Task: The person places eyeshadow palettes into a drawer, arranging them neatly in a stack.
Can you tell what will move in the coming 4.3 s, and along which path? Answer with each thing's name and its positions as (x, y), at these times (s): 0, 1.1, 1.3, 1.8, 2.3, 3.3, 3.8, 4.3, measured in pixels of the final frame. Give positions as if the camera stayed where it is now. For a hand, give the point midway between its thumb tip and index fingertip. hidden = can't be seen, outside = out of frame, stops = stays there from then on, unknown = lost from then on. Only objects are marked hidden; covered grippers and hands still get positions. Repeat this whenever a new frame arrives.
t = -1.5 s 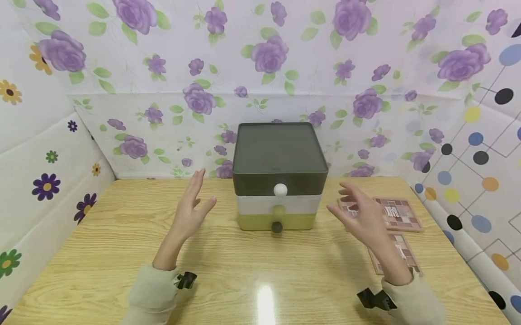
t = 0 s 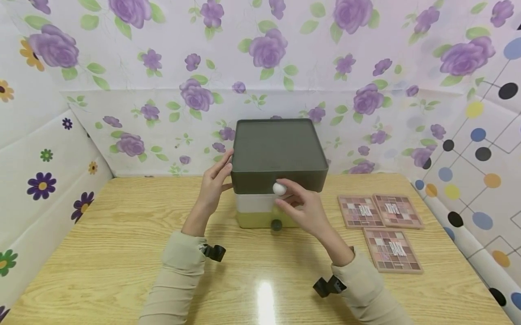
dark green drawer with white knob: (279, 181) (280, 190) (281, 192) (281, 197) (283, 201) (286, 209) (286, 213) (285, 218)
right hand: (274, 192) (275, 205) (275, 209) (276, 217) (278, 225) (285, 241) (284, 249) (283, 265)

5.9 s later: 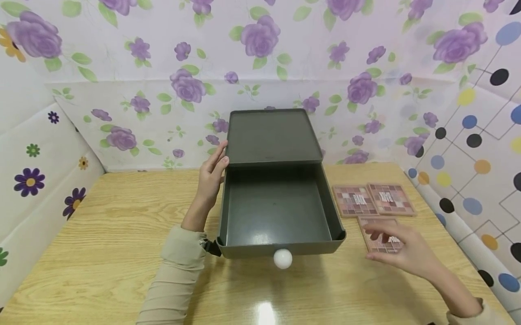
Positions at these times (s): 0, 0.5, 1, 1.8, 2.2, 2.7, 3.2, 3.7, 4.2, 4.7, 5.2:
pink eyeshadow palette: (383, 237) (383, 237) (383, 237) (382, 243) (381, 244) (381, 243) (384, 234) (392, 225) (396, 218) (385, 216) (367, 211)
right hand: (359, 241) (376, 233) (383, 234) (381, 241) (380, 243) (378, 240) (381, 234) (389, 226) (393, 219) (384, 214) (367, 210)

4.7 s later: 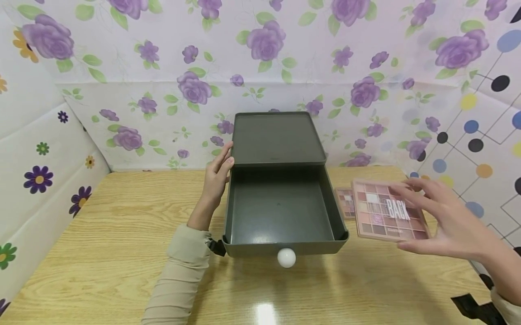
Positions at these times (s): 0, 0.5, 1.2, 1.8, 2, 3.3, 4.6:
pink eyeshadow palette: (391, 212) (373, 206) (336, 202) (308, 203) (298, 204) (261, 220) (258, 222)
right hand: (387, 215) (370, 211) (336, 206) (307, 205) (299, 205) (269, 214) (296, 210)

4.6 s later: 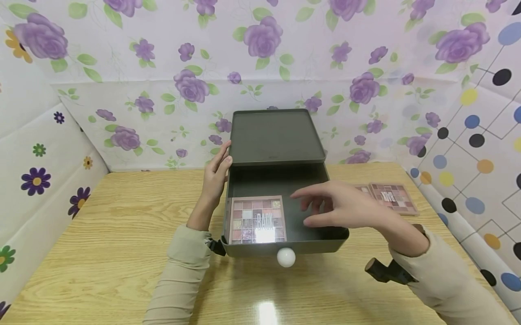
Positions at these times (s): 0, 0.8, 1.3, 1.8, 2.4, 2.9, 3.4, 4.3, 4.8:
right hand: (295, 209) (333, 203) (346, 202) (351, 200) (354, 200) (356, 199) (359, 198) (361, 203) (356, 207)

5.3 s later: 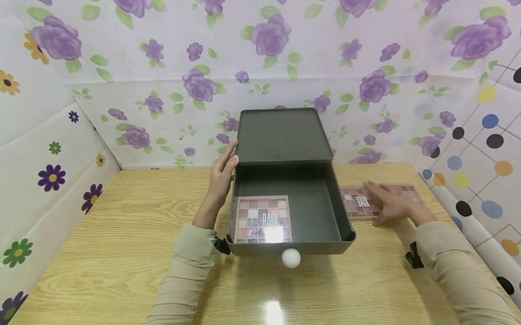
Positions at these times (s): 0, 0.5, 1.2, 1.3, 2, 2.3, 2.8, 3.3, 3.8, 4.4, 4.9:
pink eyeshadow palette: (359, 202) (359, 203) (360, 202) (360, 202) (367, 199) (371, 198) (378, 193) (385, 187) (388, 182) (382, 182) (371, 184)
right hand: (362, 203) (360, 206) (360, 203) (361, 202) (367, 201) (371, 200) (378, 196) (387, 191) (391, 187) (385, 188) (376, 191)

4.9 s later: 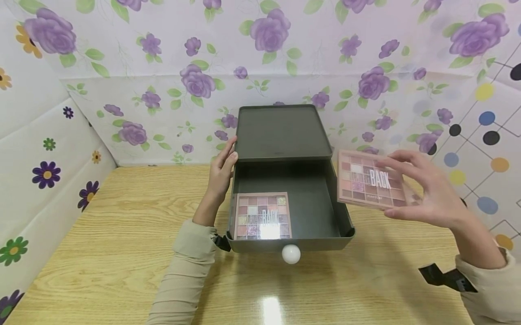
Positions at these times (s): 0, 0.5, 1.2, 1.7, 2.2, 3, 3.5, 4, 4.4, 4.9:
pink eyeshadow palette: (372, 181) (354, 186) (332, 193) (320, 194) (305, 196) (283, 202) (275, 207) (268, 209) (262, 215) (263, 215)
right hand: (375, 188) (358, 193) (337, 198) (325, 199) (310, 202) (288, 205) (280, 209) (274, 213) (271, 214) (278, 206)

